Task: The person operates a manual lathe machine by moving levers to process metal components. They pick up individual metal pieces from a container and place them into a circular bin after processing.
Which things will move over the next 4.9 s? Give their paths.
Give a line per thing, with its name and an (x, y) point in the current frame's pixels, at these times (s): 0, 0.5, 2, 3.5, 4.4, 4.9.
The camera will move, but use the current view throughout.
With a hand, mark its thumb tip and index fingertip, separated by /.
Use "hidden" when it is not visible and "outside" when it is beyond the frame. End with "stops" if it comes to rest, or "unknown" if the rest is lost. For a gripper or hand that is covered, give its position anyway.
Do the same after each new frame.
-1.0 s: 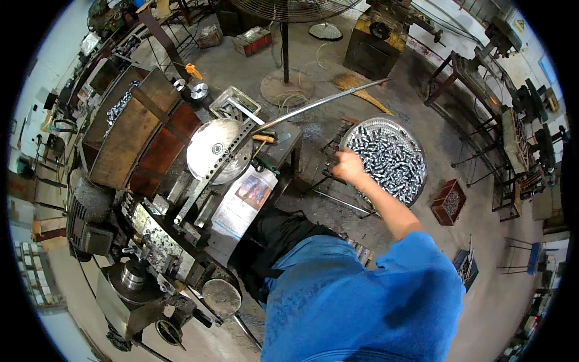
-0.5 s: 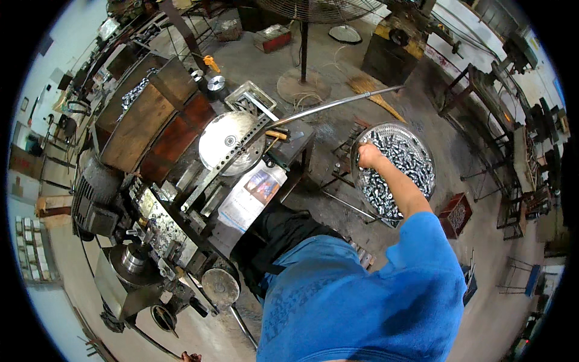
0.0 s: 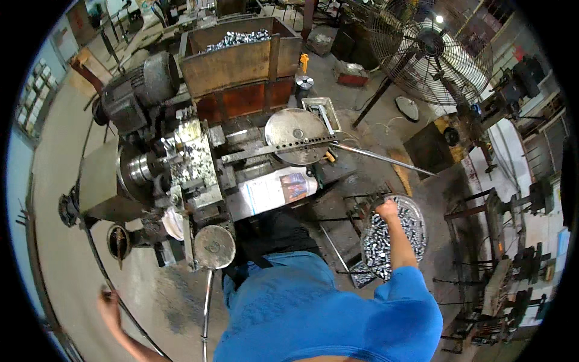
long steel feed lever: (382, 158) (382, 158) (382, 158) (382, 158) (360, 177) (351, 196)
small shiny metal workpiece: hidden (382, 199) (164, 156) (161, 161) stops
left hand: (113, 293)/(105, 287) outside unknown
right hand: (378, 207)/(382, 205) (378, 203)/(383, 195) (189, 178)/(171, 165) (203, 164)/(196, 150) (377, 197)/(384, 190) (361, 226)/(371, 211)

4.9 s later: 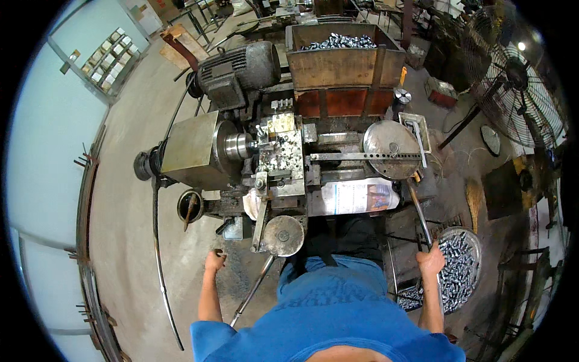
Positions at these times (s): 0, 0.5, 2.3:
long steel feed lever: (422, 222) (461, 185) (466, 194)
long dark curved clamping lever: (158, 262) (158, 262) (174, 244)
small shiny metal workpiece: (254, 145) (254, 145) (264, 77)
left hand: (225, 256)/(221, 251) (221, 232)/(214, 226) (180, 247)/(179, 249)
right hand: (423, 254)/(436, 241) (457, 190)/(468, 175) (278, 107)/(275, 90)

